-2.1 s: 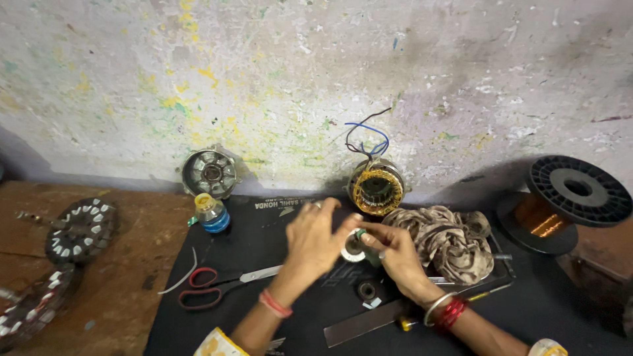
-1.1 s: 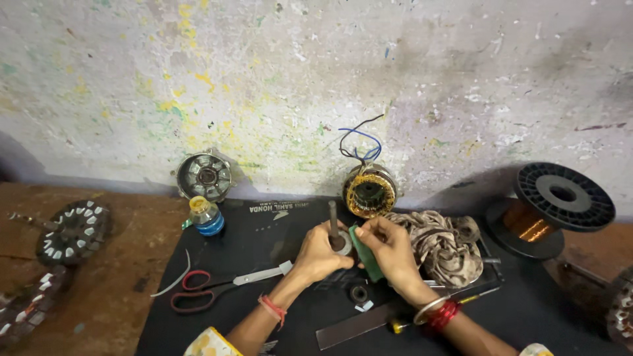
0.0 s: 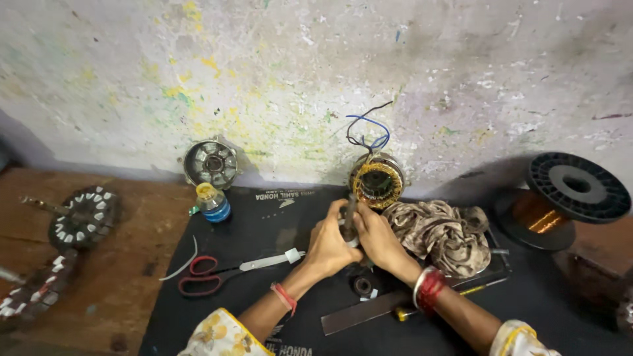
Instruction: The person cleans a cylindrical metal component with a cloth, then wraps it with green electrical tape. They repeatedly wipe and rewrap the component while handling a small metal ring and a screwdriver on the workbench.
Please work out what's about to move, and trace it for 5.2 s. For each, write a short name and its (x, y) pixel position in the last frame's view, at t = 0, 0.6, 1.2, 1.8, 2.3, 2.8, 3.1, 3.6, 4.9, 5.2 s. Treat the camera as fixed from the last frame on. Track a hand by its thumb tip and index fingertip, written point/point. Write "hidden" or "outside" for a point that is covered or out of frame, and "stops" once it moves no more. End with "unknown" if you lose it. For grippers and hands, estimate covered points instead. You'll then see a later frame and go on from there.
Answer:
green sandpaper strip: (363, 240) (373, 249) (369, 249) (368, 250) (367, 249) (366, 250) (363, 247) (362, 247) (359, 240) (354, 236)
left hand: (361, 251)/(346, 202) (369, 251)/(347, 204) (364, 253)/(347, 201) (362, 257)/(350, 206) (358, 259)/(350, 223) (361, 261)/(351, 217) (359, 256)/(350, 211) (359, 256)/(352, 206) (359, 257)/(350, 205) (359, 257)/(349, 197)
right hand: (351, 210)/(349, 208) (352, 218)/(351, 224) (356, 228)/(352, 230) (355, 226)/(353, 228) (356, 229)/(351, 226) (352, 231)/(348, 228) (346, 215)/(354, 224) (350, 217)/(356, 229) (365, 219)/(354, 225) (352, 225)/(353, 234)

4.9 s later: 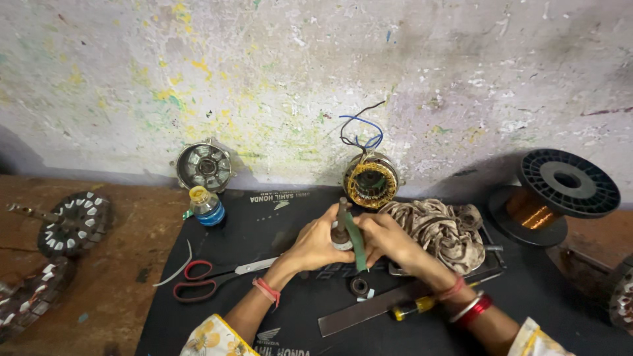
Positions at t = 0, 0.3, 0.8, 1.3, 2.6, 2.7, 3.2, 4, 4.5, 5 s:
green sandpaper strip: (356, 240) (352, 237) (351, 234) (352, 238) (352, 238) (350, 235) (356, 234) (350, 225) (352, 226) (359, 228)
left hand: (357, 258)/(347, 206) (357, 258)/(346, 198) (358, 258)/(340, 197) (359, 258)/(341, 196) (358, 256)/(341, 195) (357, 258)/(341, 196) (340, 253)/(340, 200) (357, 255)/(338, 187) (360, 257)/(337, 189) (354, 252)/(338, 192)
right hand: (362, 219)/(352, 226) (349, 226)/(350, 235) (347, 221)/(352, 233) (348, 224)/(353, 231) (351, 230)/(350, 231) (347, 223)/(350, 228) (353, 221)/(358, 231) (350, 225)/(350, 224) (349, 224)/(348, 226) (354, 222)/(356, 226)

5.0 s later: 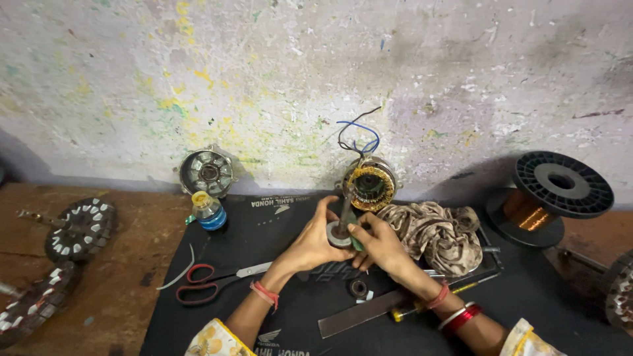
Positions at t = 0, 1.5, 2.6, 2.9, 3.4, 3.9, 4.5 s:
green sandpaper strip: (354, 232) (365, 261) (365, 261) (365, 261) (365, 261) (365, 261) hidden
brown patterned cloth rag: (432, 237) (432, 237) (432, 237) (432, 237) (416, 237) (423, 244) (384, 241)
left hand: (352, 256)/(336, 197) (351, 244)/(330, 200) (353, 247)/(329, 204) (354, 247)/(330, 205) (354, 247)/(331, 205) (357, 247)/(333, 205) (351, 239)/(328, 197)
right hand: (352, 226)/(354, 230) (345, 240)/(348, 232) (358, 235)/(358, 238) (372, 222)/(372, 229) (399, 208)/(405, 199) (413, 198)/(410, 206) (343, 242)/(362, 210)

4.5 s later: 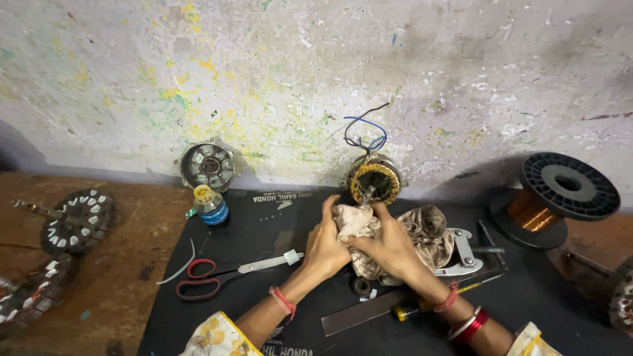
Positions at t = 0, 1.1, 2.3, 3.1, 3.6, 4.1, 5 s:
brown patterned cloth rag: (394, 240) (395, 243) (392, 242) (396, 244) (397, 244) (397, 244) (483, 239)
left hand: (357, 237)/(334, 194) (360, 256)/(345, 197) (361, 257)/(348, 200) (366, 256)/(349, 202) (365, 255)/(348, 202) (360, 253)/(346, 198) (358, 259)/(354, 215)
right hand: (350, 240)/(369, 208) (363, 250)/(360, 215) (384, 251)/(364, 231) (386, 250)/(362, 235) (381, 254)/(360, 236) (385, 240)/(367, 226) (394, 230)/(391, 221)

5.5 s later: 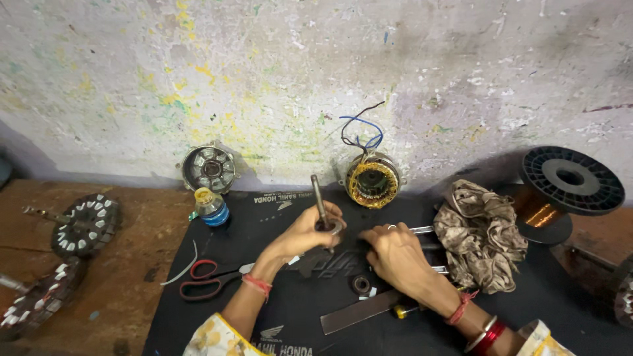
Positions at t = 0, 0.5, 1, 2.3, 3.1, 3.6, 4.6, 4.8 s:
metal motor rotor with shaft: (327, 227) (332, 239) (328, 238) (331, 239) (346, 237) (349, 228) (343, 238) (342, 238)
green sandpaper strip: (370, 240) (371, 245) (370, 246) (368, 236) (368, 215) (366, 218) (354, 244) (353, 245)
left hand: (335, 240)/(340, 217) (330, 206)/(334, 206) (312, 195)/(315, 188) (337, 218)/(322, 210) (350, 239)/(335, 211) (361, 247)/(345, 212) (354, 252)/(346, 217) (352, 254)/(345, 216)
right hand: (373, 254)/(365, 238) (371, 231)/(367, 220) (371, 226)/(362, 226) (368, 240)/(362, 222) (377, 221)/(369, 210) (376, 222)/(367, 212) (352, 243)/(355, 219) (351, 248)/(355, 224)

